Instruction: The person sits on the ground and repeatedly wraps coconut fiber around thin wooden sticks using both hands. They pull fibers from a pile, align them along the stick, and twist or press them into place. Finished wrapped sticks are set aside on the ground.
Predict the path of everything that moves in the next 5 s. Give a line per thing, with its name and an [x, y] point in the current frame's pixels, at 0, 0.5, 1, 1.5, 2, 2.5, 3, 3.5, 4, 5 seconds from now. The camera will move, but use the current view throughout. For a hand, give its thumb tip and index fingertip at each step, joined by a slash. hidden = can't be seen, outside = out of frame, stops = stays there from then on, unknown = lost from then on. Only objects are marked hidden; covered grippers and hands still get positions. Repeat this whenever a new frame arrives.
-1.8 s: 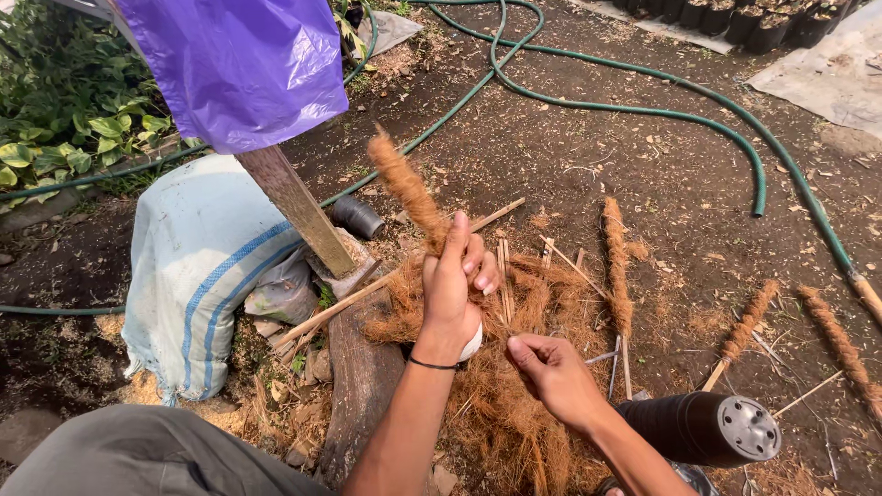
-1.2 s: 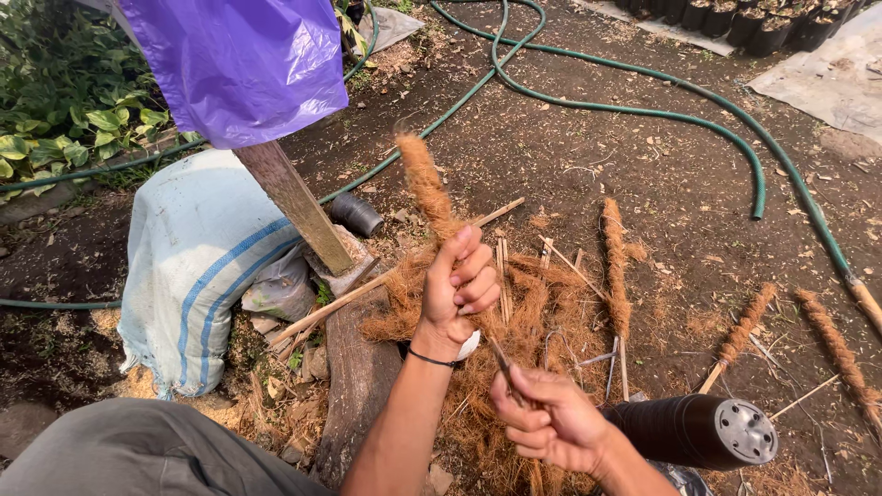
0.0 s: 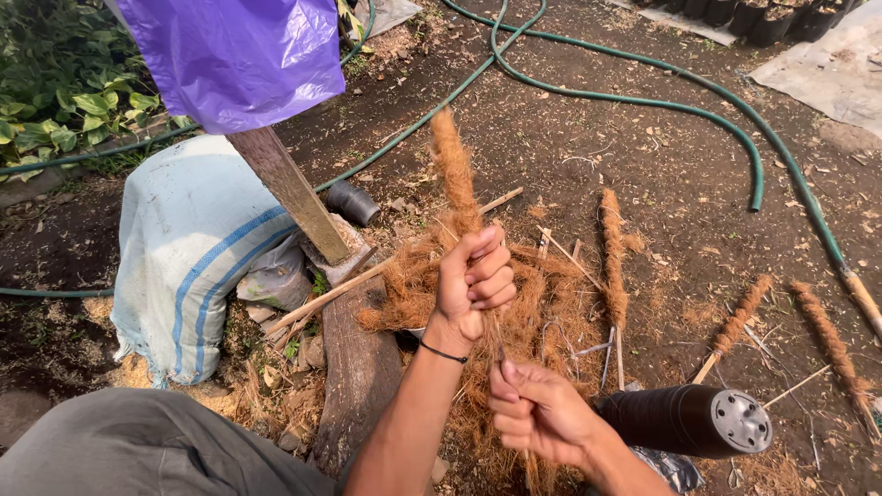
coconut fiber-wrapped wooden stick: [473, 241] [457, 241] [468, 247] [468, 242] [477, 243] [545, 183] [581, 185] [597, 201] [603, 217] [599, 228]
left hand: [489, 228]/[473, 259] [479, 231]/[478, 269] [490, 241]/[471, 271] [496, 243]/[483, 268] [507, 242]/[513, 255] [471, 228]/[504, 239] [476, 337]/[480, 337] [467, 364]/[460, 336] [478, 302]/[481, 298] [493, 347]/[495, 344]
right hand: [506, 360]/[516, 396] [513, 333]/[513, 351] [515, 354]/[517, 393] [510, 343]/[518, 379] [525, 326]/[523, 334] [582, 285]/[583, 288] [608, 279]/[593, 299] [614, 269]/[597, 286] [617, 279]/[604, 295] [608, 275]/[595, 289]

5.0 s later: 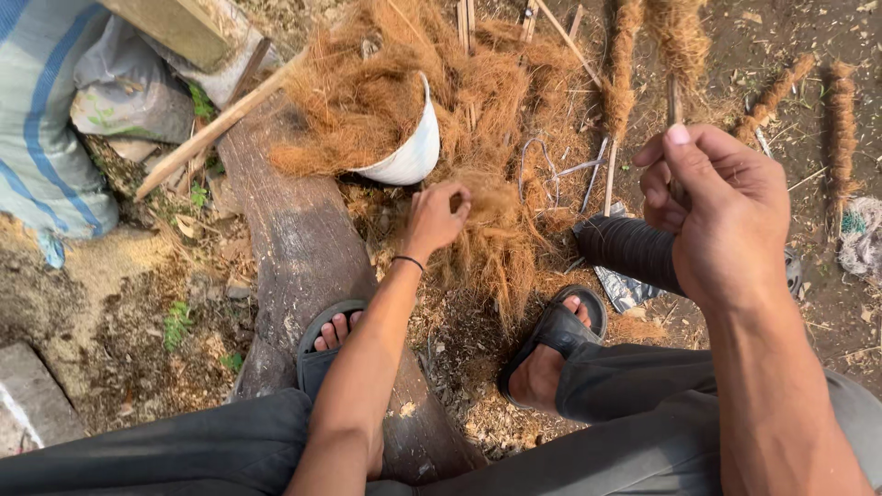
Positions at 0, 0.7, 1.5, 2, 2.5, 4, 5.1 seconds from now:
coconut fiber-wrapped wooden stick: [681, 39] outside outside outside outside outside outside
tuft of loose coconut fiber: [478, 201] [552, 120] [347, 63] [543, 110] [542, 117] [496, 167] [588, 84]
left hand: [466, 208]/[468, 204] [516, 140]/[524, 125] [329, 80]/[333, 76] [509, 142]/[517, 124] [517, 146]/[522, 141] [498, 164]/[498, 144] [248, 82]/[251, 81]
right hand: [676, 136]/[647, 163] [567, 193]/[572, 152] [646, 144]/[690, 115] [583, 181]/[586, 156] [599, 168]/[612, 156] [548, 231]/[561, 195] [642, 147]/[644, 133]

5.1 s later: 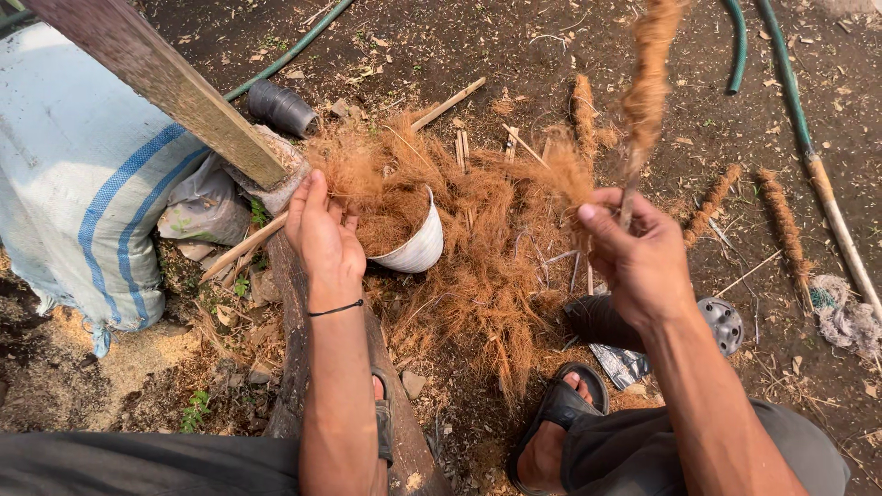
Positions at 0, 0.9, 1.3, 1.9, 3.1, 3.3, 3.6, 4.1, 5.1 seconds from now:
coconut fiber-wrapped wooden stick: [646, 90] [574, 110] [572, 106] [623, 109] [584, 105] [636, 97] [608, 99] [455, 124] [459, 125]
tuft of loose coconut fiber: [549, 174] [518, 205] [516, 211] [497, 203] [512, 211] [519, 204] [426, 169] [514, 199] [502, 214]
left hand: [313, 174]/[314, 174] [508, 225]/[504, 189] [500, 218]/[500, 182] [437, 185]/[437, 182] [509, 232]/[506, 190] [479, 219]/[473, 187] [420, 185]/[420, 169] [511, 211]/[505, 201] [500, 217]/[496, 191]
right hand: [587, 212]/[589, 204] [528, 249]/[539, 229] [534, 250]/[544, 223] [557, 228]/[567, 215] [549, 232]/[570, 219] [571, 218]/[594, 212] [581, 219]/[604, 215] [536, 246]/[543, 255] [531, 245]/[526, 213]

